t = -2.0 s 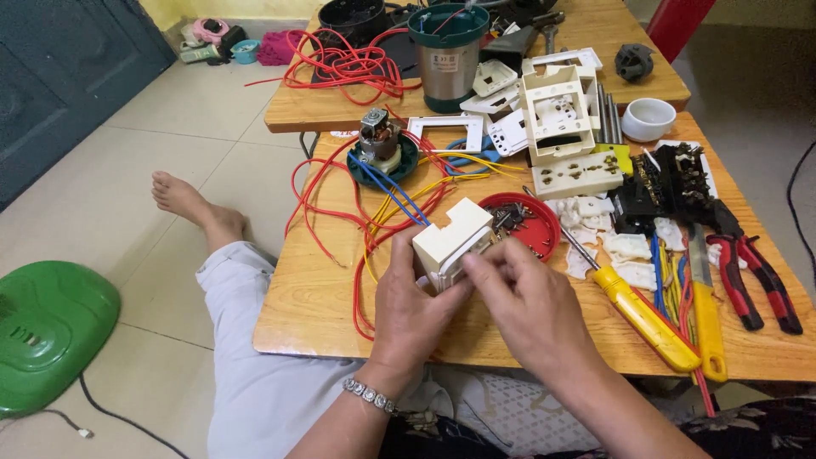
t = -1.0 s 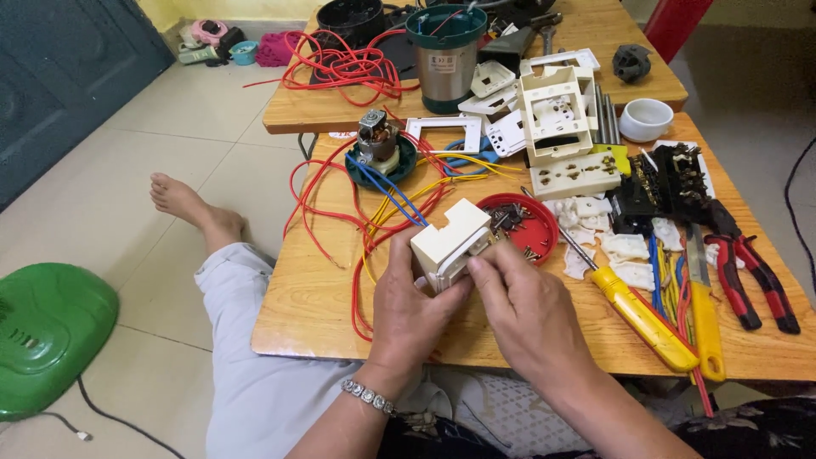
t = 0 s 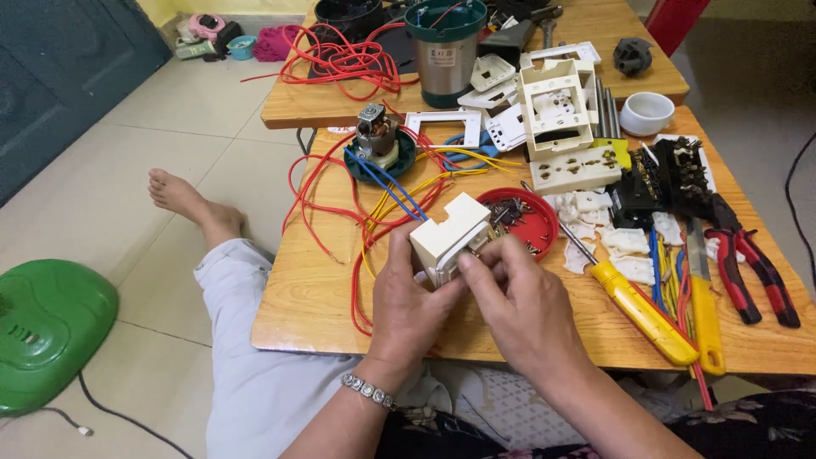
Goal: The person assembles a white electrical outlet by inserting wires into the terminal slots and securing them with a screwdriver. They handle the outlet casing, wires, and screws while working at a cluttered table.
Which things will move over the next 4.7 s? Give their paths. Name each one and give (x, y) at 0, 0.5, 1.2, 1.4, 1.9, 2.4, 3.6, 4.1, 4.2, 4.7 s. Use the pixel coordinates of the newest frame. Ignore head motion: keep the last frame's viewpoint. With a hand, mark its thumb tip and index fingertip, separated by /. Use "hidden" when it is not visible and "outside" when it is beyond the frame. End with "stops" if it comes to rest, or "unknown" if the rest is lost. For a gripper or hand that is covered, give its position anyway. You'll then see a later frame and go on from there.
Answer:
right hand: (464, 264)/(476, 278) (474, 254)/(472, 275) (471, 260)/(475, 273) (480, 253)/(471, 285) (471, 262)/(479, 275) (477, 249)/(475, 276) (477, 256)/(479, 279) (473, 262)/(484, 268) (478, 254)/(486, 270) (479, 254)/(487, 262)

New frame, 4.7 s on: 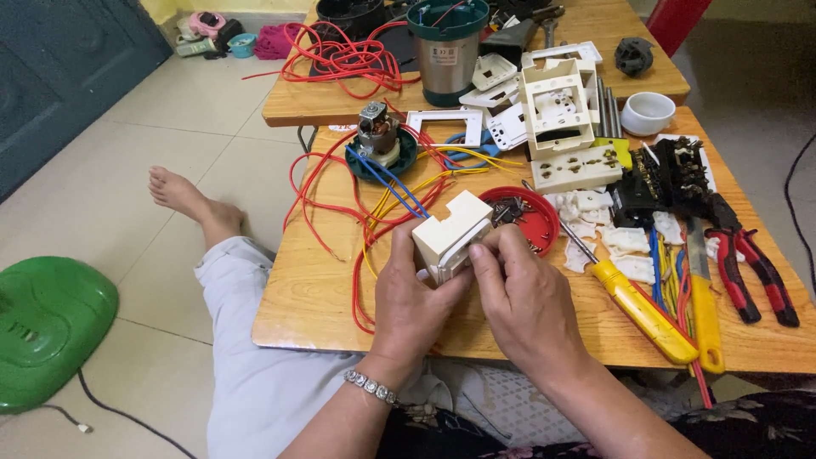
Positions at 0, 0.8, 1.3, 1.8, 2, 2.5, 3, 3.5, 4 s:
white outlet box with attached wires: (453, 236) (462, 208) (482, 216) (457, 224) (450, 222) (445, 220) stops
left hand: (472, 273)/(432, 225) (507, 246)/(439, 192) (510, 244)/(460, 182) (444, 213)/(435, 190) (418, 209)/(418, 191) (404, 210)/(419, 193) (383, 208)/(408, 196) stops
right hand: (480, 252)/(487, 261) (451, 297)/(507, 209) (446, 293)/(495, 231) (441, 285)/(498, 218) (442, 286)/(500, 218) (444, 290)/(500, 217) (438, 292)/(493, 214) stops

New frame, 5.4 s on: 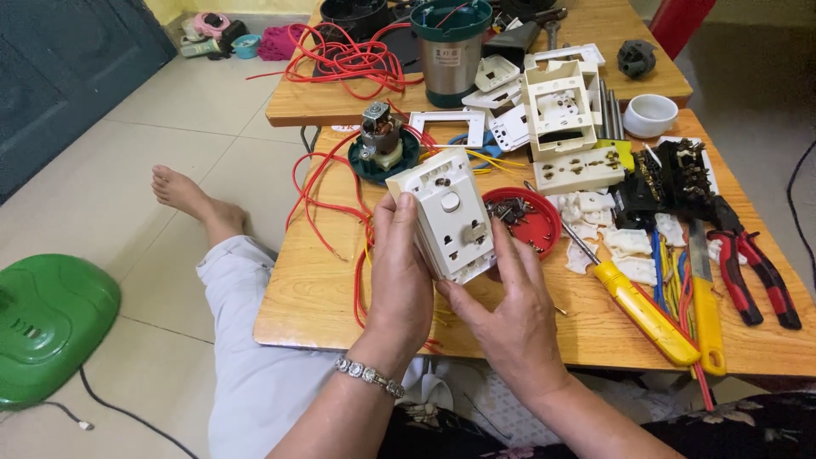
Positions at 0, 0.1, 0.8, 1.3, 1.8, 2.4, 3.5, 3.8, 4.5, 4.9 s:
white outlet box with attached wires: (446, 215) (447, 216) (450, 214) (438, 228) (430, 226) (430, 222) (437, 216) stops
large yellow and red screwdriver: (615, 282) (615, 282) (615, 282) (615, 282) (615, 282) (625, 288) (586, 323) (581, 321) stops
small orange tester screwdriver: hidden hidden hidden (483, 261) (502, 272) (501, 294) stops
left hand: (398, 202)/(423, 196) (389, 199)/(426, 190) (459, 223)/(428, 184) (452, 249)/(419, 207) (455, 245)/(415, 208) (445, 245)/(419, 200) (448, 243)/(422, 177) stops
right hand: (445, 287)/(497, 220) (446, 287)/(500, 220) (444, 284)/(497, 217) (498, 263)/(499, 251) (512, 282)/(518, 279) (618, 314)/(649, 293) (630, 402)/(639, 360) (625, 401)/(634, 359) (624, 399)/(618, 372) (618, 409)/(634, 377)

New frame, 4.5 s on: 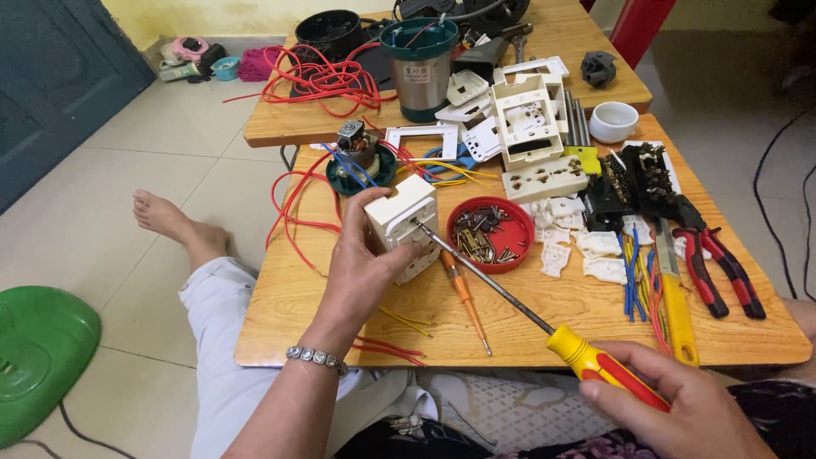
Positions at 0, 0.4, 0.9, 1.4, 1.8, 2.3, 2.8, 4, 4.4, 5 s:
right hand: (593, 395)/(589, 369) (589, 405)/(603, 373) (591, 391)/(591, 385) (608, 372)/(585, 394) (602, 378)/(589, 389) (608, 355)/(595, 433) (614, 361)/(585, 371) (608, 355)/(589, 406) (609, 357)/(581, 383) (594, 394)/(589, 373)

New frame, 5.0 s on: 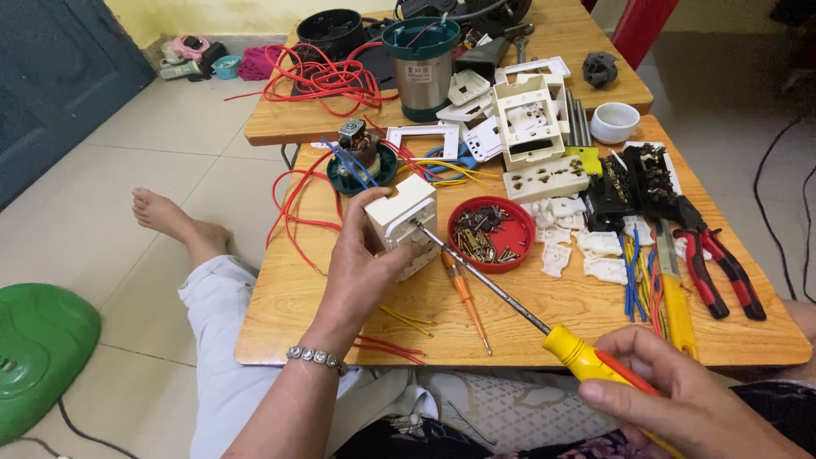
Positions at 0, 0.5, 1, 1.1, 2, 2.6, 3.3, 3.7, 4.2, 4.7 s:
right hand: (595, 394)/(590, 374) (606, 370)/(581, 376) (601, 356)/(576, 395) (600, 358)/(571, 379) (604, 346)/(580, 416) (593, 388)/(583, 376) (603, 365)/(582, 384) (606, 344)/(572, 352) (589, 391)/(574, 373) (599, 361)/(587, 381)

